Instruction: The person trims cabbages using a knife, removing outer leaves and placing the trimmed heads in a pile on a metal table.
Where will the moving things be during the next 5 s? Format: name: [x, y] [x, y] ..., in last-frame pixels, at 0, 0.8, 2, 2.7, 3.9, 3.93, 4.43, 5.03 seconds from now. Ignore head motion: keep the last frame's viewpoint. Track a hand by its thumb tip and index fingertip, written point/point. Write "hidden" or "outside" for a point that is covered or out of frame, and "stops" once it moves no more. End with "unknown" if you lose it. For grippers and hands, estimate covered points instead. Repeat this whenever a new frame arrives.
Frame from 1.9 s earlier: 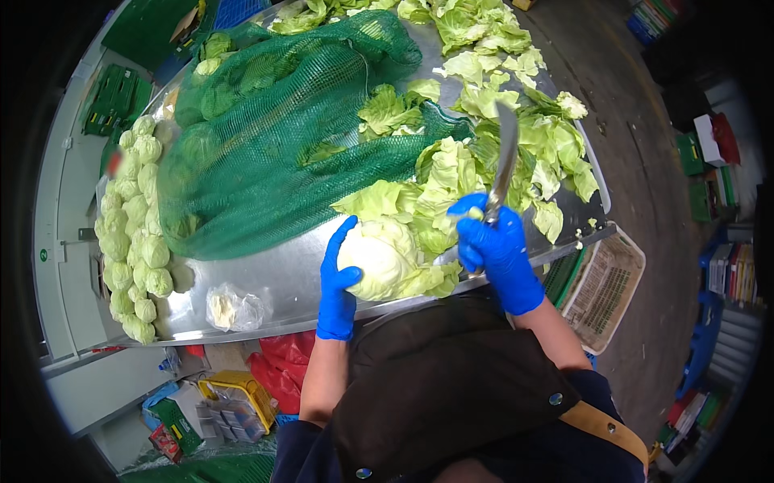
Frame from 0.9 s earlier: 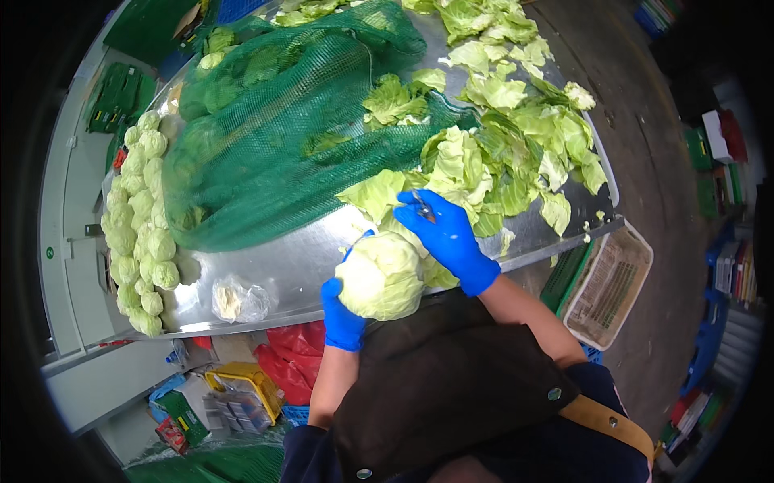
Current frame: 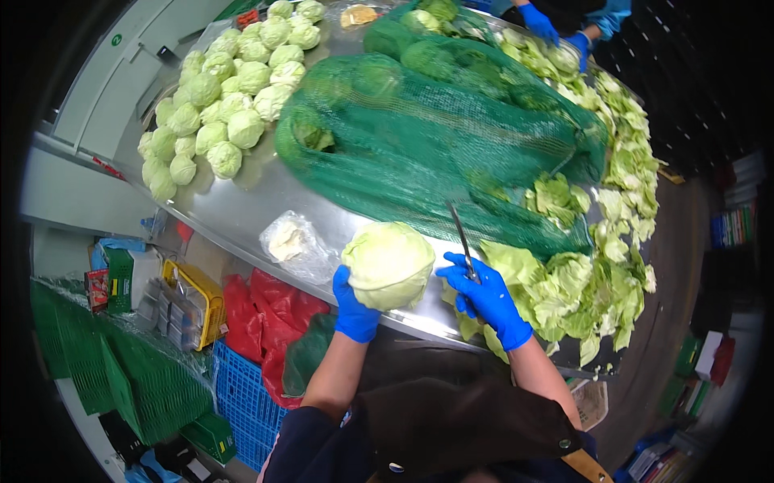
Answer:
curved knife: [463, 242] [462, 265] [430, 271] [372, 210] [381, 228] [383, 229] [413, 233] [382, 247]
pale cabbage head: [388, 264] [169, 125] [184, 117] stops
clear plastic bag with food: [296, 245] [296, 245] [305, 249] [332, 252] [306, 343] [306, 343] [302, 357] [313, 262]
left hand: [340, 264]/[364, 239] [152, 139]/[163, 127] [291, 245]/[290, 233] [301, 245]/[327, 229] [327, 332]/[347, 309] [325, 329]/[346, 305] [323, 315]/[338, 287] [295, 253]/[302, 232]
right hand: [450, 279]/[447, 258] [442, 284]/[440, 280] [417, 296]/[415, 289] [350, 243]/[365, 222] [324, 302]/[315, 265] [324, 302]/[316, 266] [331, 313]/[329, 277] [327, 272]/[324, 267]

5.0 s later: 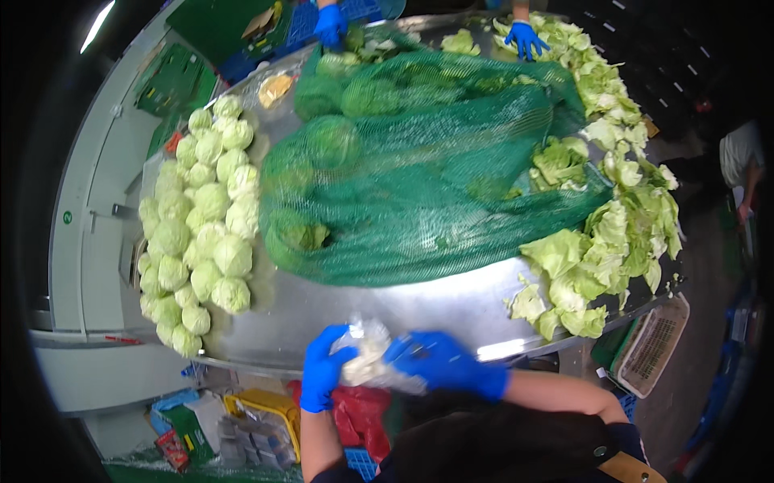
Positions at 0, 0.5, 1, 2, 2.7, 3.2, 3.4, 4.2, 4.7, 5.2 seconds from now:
curved knife: [435, 312] [420, 314] [520, 290] hidden [603, 241] [589, 246] [581, 274] [551, 267] [584, 273] [573, 254]
leafy green cabbage head: [302, 232] [302, 232] [302, 232] [302, 232] [349, 220] [582, 261] [580, 267] [564, 273] [555, 295] [570, 280]
clear plastic bag with food: [375, 355] [331, 345] stops
green mesh sack: [417, 197] [417, 197] [406, 197] [443, 175] [453, 190] stops
pile of loose cabbage leaves: [599, 260] [599, 260] [599, 260] [640, 209] [638, 213] [644, 224] stops
left hand: [352, 355]/[347, 332] [314, 354]/[296, 328] [351, 231]/[346, 227] [293, 138]/[260, 125] [332, 218]/[320, 204] [561, 290]/[531, 227] [562, 295]/[536, 238] [548, 303]/[514, 249] [534, 309]/[510, 260] [554, 309]/[524, 256]
right hand: [398, 365]/[391, 360] [424, 345]/[420, 343] [511, 308]/[507, 305] [602, 243]/[600, 249] [596, 239]/[594, 246] [587, 263]/[588, 255] [582, 298]/[582, 293] [555, 291]/[551, 277] [578, 278]/[575, 256] [561, 271]/[559, 254]

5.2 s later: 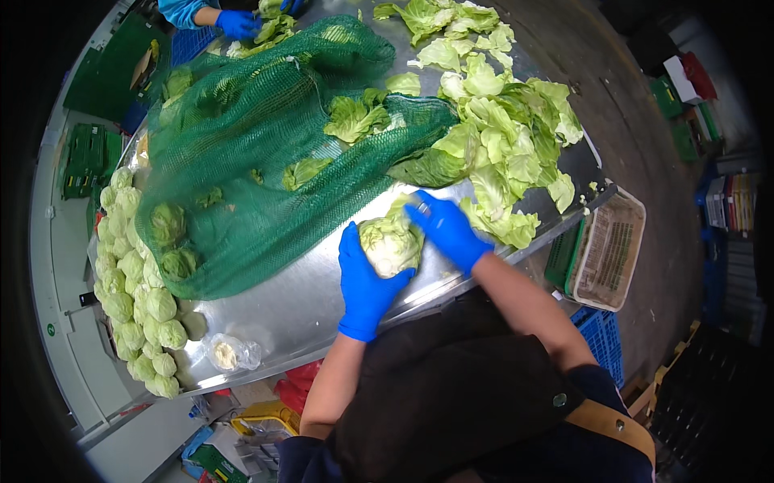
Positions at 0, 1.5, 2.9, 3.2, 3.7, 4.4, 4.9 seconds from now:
curved knife: [418, 205] hidden hidden hidden hidden [374, 215] [389, 223]
leafy green cabbage head: [389, 246] [385, 241] [399, 240] [378, 236] [379, 220] [391, 245] [389, 221]
left hand: [410, 271]/[353, 228] [407, 259]/[348, 220] [414, 265]/[361, 218] [401, 259]/[344, 221] [403, 240]/[349, 204] [388, 271]/[359, 216] [409, 239]/[356, 200]
right hand: [403, 230]/[405, 209] [399, 208]/[402, 191] [417, 199]/[422, 194] [419, 223]/[436, 185] [398, 212]/[399, 203] [394, 240]/[395, 197] [413, 241]/[427, 200]

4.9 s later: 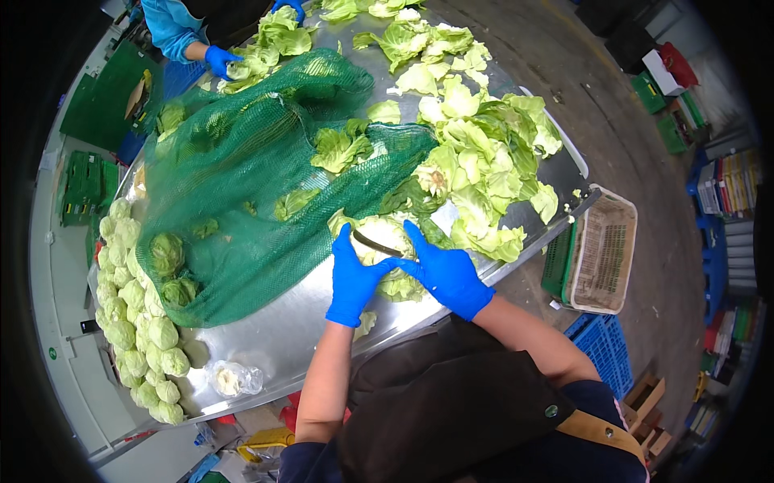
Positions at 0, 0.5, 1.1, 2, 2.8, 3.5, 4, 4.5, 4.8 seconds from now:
curved knife: [377, 246] [413, 195] [415, 232] [360, 241] [345, 239] [332, 238] [368, 263] [368, 255] [364, 261]
leafy green cabbage head: [379, 245] [398, 258] [367, 265] [370, 249] [376, 256] [376, 284] [374, 288] [370, 290] [366, 292]
left hand: [398, 261]/[345, 227] [410, 280]/[367, 236] [374, 290]/[338, 250] [395, 267]/[339, 232] [394, 280]/[340, 239] [386, 311]/[337, 260] [381, 315]/[341, 268] [387, 304]/[348, 269] [380, 308]/[345, 272]
right hand: [401, 263]/[413, 223] [411, 211]/[422, 209] [405, 246]/[407, 230] [381, 259]/[387, 219] [386, 234]/[392, 217] [359, 260]/[356, 232] [365, 267]/[370, 254] [366, 276]/[366, 259] [376, 289]/[367, 262]

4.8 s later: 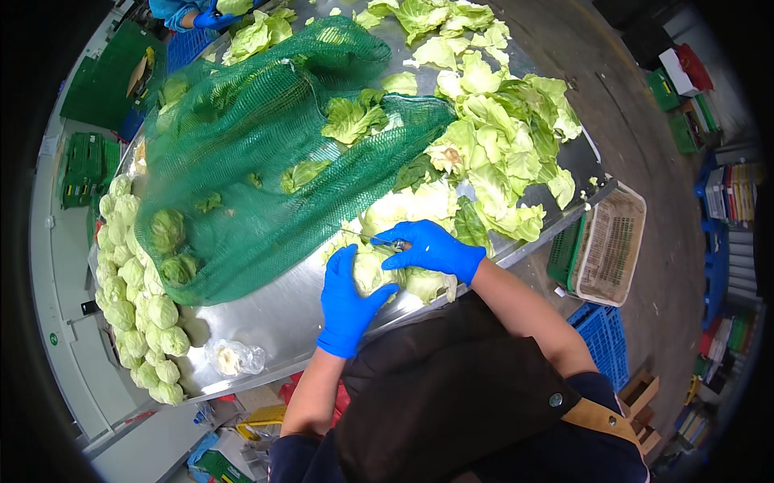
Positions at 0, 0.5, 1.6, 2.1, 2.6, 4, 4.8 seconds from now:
curved knife: [375, 239] [353, 251] [371, 205] [372, 236] [355, 213] [330, 250] [347, 275]
leafy green cabbage head: [376, 272] [366, 278] [365, 262] [370, 231] [370, 229] [372, 268] [364, 284]
left hand: [389, 288]/[354, 250] [380, 293]/[349, 253] [381, 289]/[342, 230] [392, 252]/[341, 209] [391, 247]/[338, 208] [391, 289]/[332, 236] [393, 295]/[328, 251]
right hand: [387, 268]/[378, 240] [385, 263]/[382, 249] [383, 238]/[390, 185] [395, 255]/[397, 207] [386, 227]/[392, 205] [363, 264]/[366, 242] [385, 276]/[366, 257]

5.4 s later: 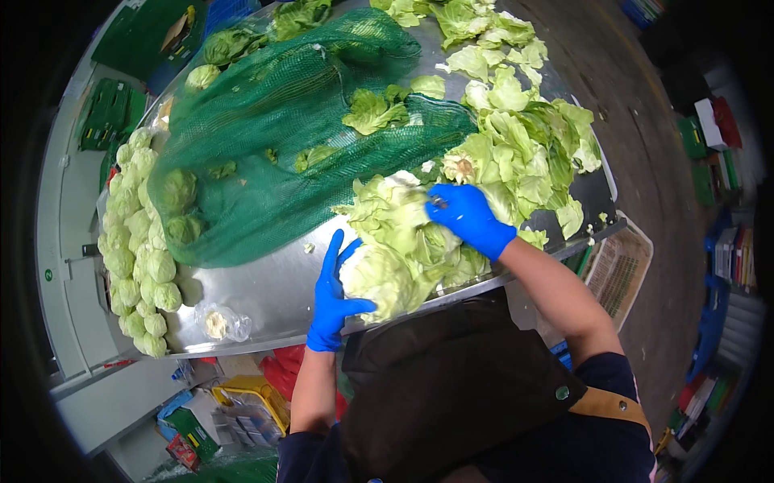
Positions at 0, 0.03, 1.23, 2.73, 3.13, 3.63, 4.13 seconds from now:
curved knife: [437, 202] [445, 198] [423, 202] [266, 241] [279, 211] [309, 265] [310, 228]
leafy green cabbage head: [375, 280] [370, 281] [341, 291] [250, 263] [270, 262] [316, 266] [314, 277]
pile of loose cabbage leaves: [518, 157] [518, 157] [475, 200] [458, 200] stops
left hand: [376, 304]/[342, 236] [371, 302]/[340, 238] [302, 296]/[329, 263] [229, 276]/[256, 251] [278, 301]/[232, 263] [338, 278]/[287, 252] [338, 291]/[283, 264]
right hand: [427, 211]/[432, 203] [436, 206]/[440, 198] [407, 223]/[394, 185] [258, 257]/[251, 219] [289, 233]/[294, 252] [329, 278]/[327, 242] [317, 244]/[339, 235]

